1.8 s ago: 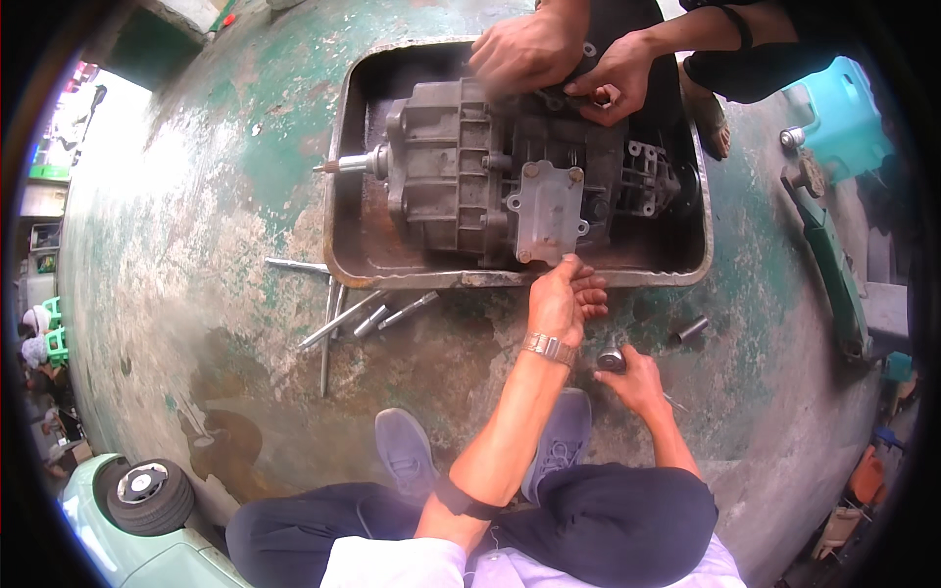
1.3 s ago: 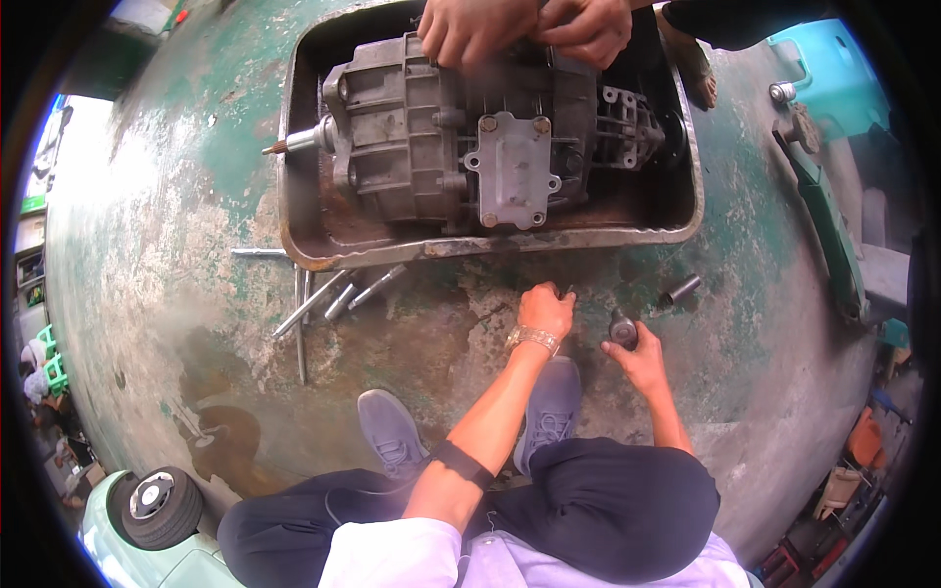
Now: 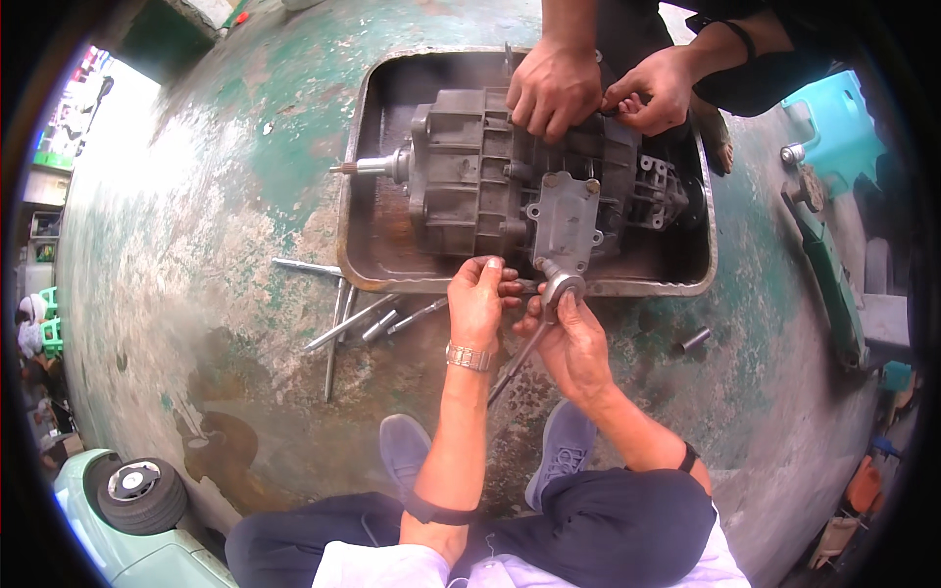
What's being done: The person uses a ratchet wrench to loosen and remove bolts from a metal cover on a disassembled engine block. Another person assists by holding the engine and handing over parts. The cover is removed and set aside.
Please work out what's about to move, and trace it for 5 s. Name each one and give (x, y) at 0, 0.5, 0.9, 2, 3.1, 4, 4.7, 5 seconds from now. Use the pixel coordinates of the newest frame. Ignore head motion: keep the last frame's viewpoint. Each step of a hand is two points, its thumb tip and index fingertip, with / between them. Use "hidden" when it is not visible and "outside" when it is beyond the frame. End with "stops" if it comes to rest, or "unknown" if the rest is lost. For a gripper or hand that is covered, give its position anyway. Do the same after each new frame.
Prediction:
chrome ratchet wrench with socket: (540, 329) (527, 305) (523, 330) (537, 276) (522, 308) (536, 279) stops
left hand: (495, 256)/(502, 262) (518, 249)/(519, 256) (563, 276)/(525, 254) (562, 276)/(519, 259) (556, 289)/(525, 267) (556, 278)/(523, 257) stops
right hand: (573, 293)/(544, 285) (553, 280)/(526, 270) (545, 285)/(522, 279) (463, 394)/(454, 384) (455, 406)/(462, 395) (455, 399)/(455, 377) (451, 395)/(464, 390) (450, 395)/(467, 393)

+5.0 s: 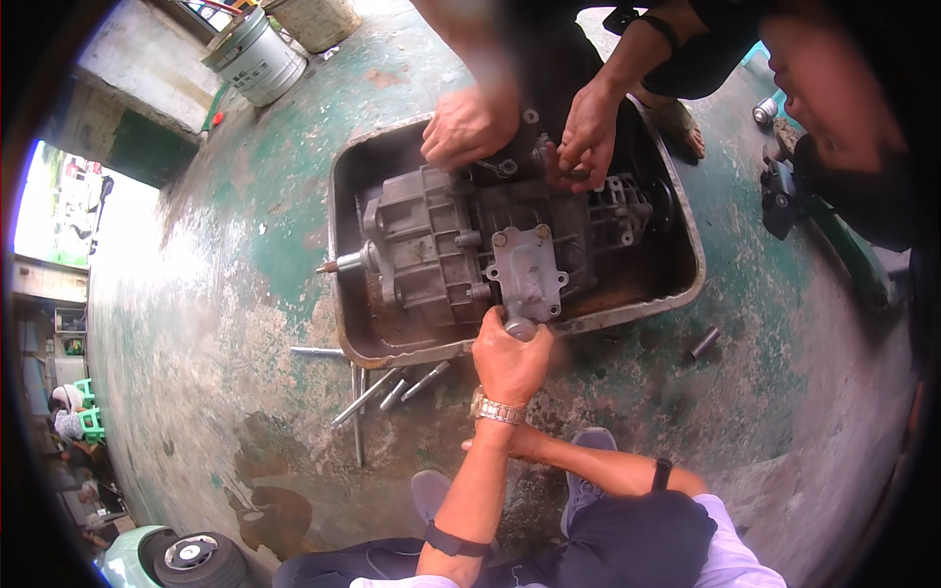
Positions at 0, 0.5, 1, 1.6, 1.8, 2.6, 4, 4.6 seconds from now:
chrome ratchet wrench with socket: (519, 328) (520, 329) (522, 329) (523, 330) (523, 328) (534, 322) (530, 340) (565, 373)
left hand: (538, 325)/(503, 310) (534, 325)/(504, 313) (535, 326)/(504, 313) (536, 327)/(503, 312) (537, 326)/(504, 312) (547, 314)/(510, 313) (538, 328)/(515, 325) (528, 317)/(513, 309)
right hand: (465, 448)/(483, 443) (464, 446)/(483, 445) (466, 449)/(467, 422) (463, 443)/(480, 441) (464, 442)/(481, 443) (476, 451)/(477, 445) (471, 457)/(475, 455) (581, 413)/(592, 419)

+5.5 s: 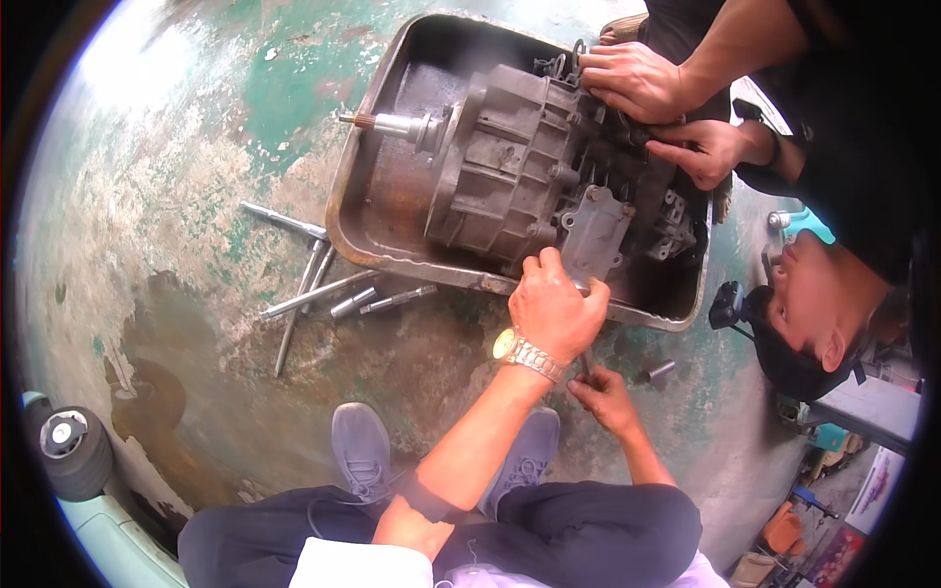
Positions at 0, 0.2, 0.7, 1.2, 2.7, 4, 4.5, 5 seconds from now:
chrome ratchet wrench with socket: (585, 354) (583, 362) (587, 353) (584, 353) (588, 354) (600, 319) (600, 317) (583, 313)
left hand: (590, 280)/(556, 266) (593, 280)/(558, 264) (589, 281)/(555, 265) (586, 281)/(551, 264) (593, 280)/(556, 266) (567, 266)/(536, 260) (562, 264)/(534, 259) (541, 262)/(518, 260)
right hand: (569, 385)/(574, 386) (570, 386)/(575, 387) (578, 392)/(578, 386) (580, 391)/(578, 386) (589, 391)/(586, 384) (636, 334)/(639, 330) (635, 332)/(639, 325) (624, 330)/(628, 328)

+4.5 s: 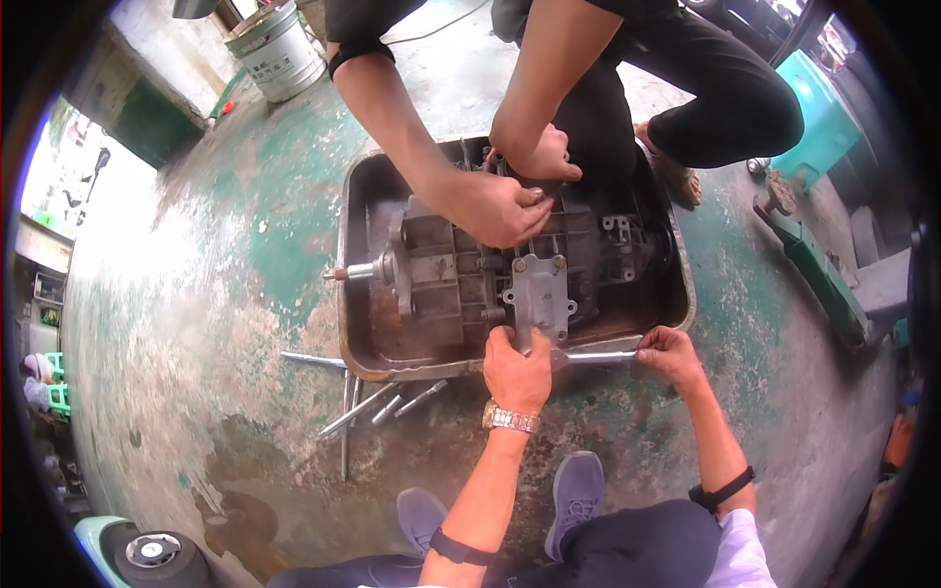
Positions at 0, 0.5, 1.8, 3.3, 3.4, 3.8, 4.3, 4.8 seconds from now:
chrome ratchet wrench with socket: (591, 357) (575, 359) (573, 365) (580, 347) (582, 342) (590, 318) (576, 300) (574, 296)
left hand: (532, 328)/(511, 332) (516, 333)/(500, 337) (495, 336)/(493, 338) (507, 334)/(503, 340) (509, 334)/(504, 339) (514, 332)/(511, 333) (556, 353)/(526, 335) (554, 359)/(523, 327)
right hand: (636, 355)/(641, 347) (624, 358)/(631, 353) (620, 365)/(625, 358) (623, 345)/(634, 325) (624, 340)/(635, 318) (624, 285)/(639, 258) (612, 235)/(618, 226) (601, 240)/(603, 230)

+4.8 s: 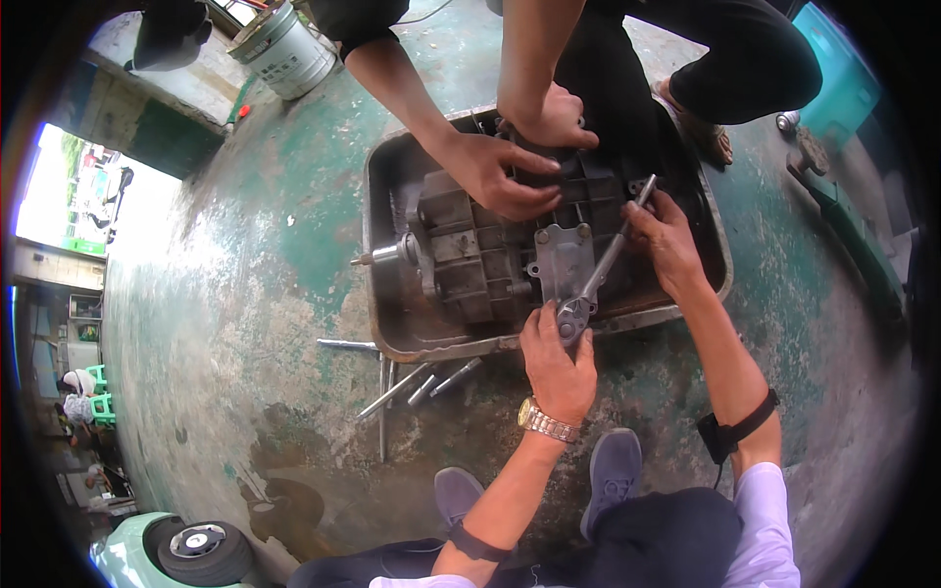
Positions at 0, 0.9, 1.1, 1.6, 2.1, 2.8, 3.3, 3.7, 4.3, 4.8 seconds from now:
chrome ratchet wrench with socket: (603, 266) (608, 276) (607, 277) (610, 281) (608, 292) (629, 322) (628, 371) (607, 396) (618, 405) (628, 395)
left hand: (586, 333)/(551, 301) (558, 326)/(553, 303) (557, 325)/(553, 302) (557, 325)/(552, 301) (556, 326)/(551, 302) (555, 320)/(549, 305) (548, 321)/(545, 312) (548, 321)/(536, 315) (533, 314)/(522, 318) (537, 219)/(527, 212)
right hand: (627, 205)/(629, 196) (624, 236)/(620, 245) (625, 236)/(621, 246) (625, 255)/(625, 259) (629, 294)/(626, 269) (621, 343)/(624, 326) (613, 389)/(618, 377) (596, 412)/(599, 398) (610, 419)/(614, 405) (619, 410)/(630, 399)

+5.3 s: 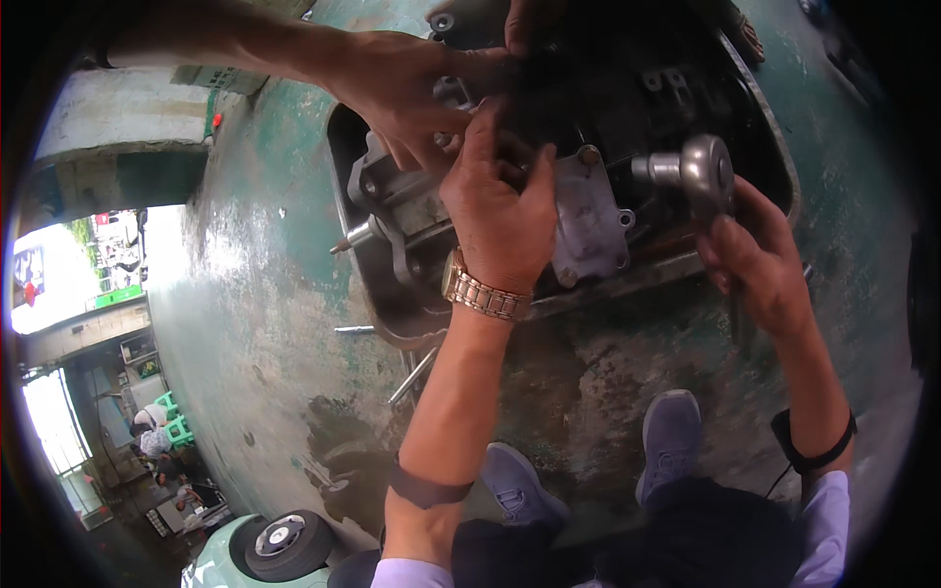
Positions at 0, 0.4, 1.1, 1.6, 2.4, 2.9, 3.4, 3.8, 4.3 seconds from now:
chrome ratchet wrench with socket: (716, 213) (703, 157) (704, 339) (695, 339) stops
left hand: (542, 150)/(501, 96) (537, 141)/(520, 117) (598, 154)/(527, 92) (606, 150)/(522, 72) (575, 138)/(529, 79) (585, 151)/(528, 102) (579, 159)/(538, 136) (572, 160)/(537, 142) (567, 158)/(532, 143)
right hand: (711, 226)/(687, 200) (664, 171)/(681, 146) (696, 348)/(698, 326) (659, 115)/(644, 78) (562, 53)/(542, 31) (568, 58)/(547, 40) (679, 161)/(669, 132) (725, 276)/(723, 262) (728, 235)/(725, 217)

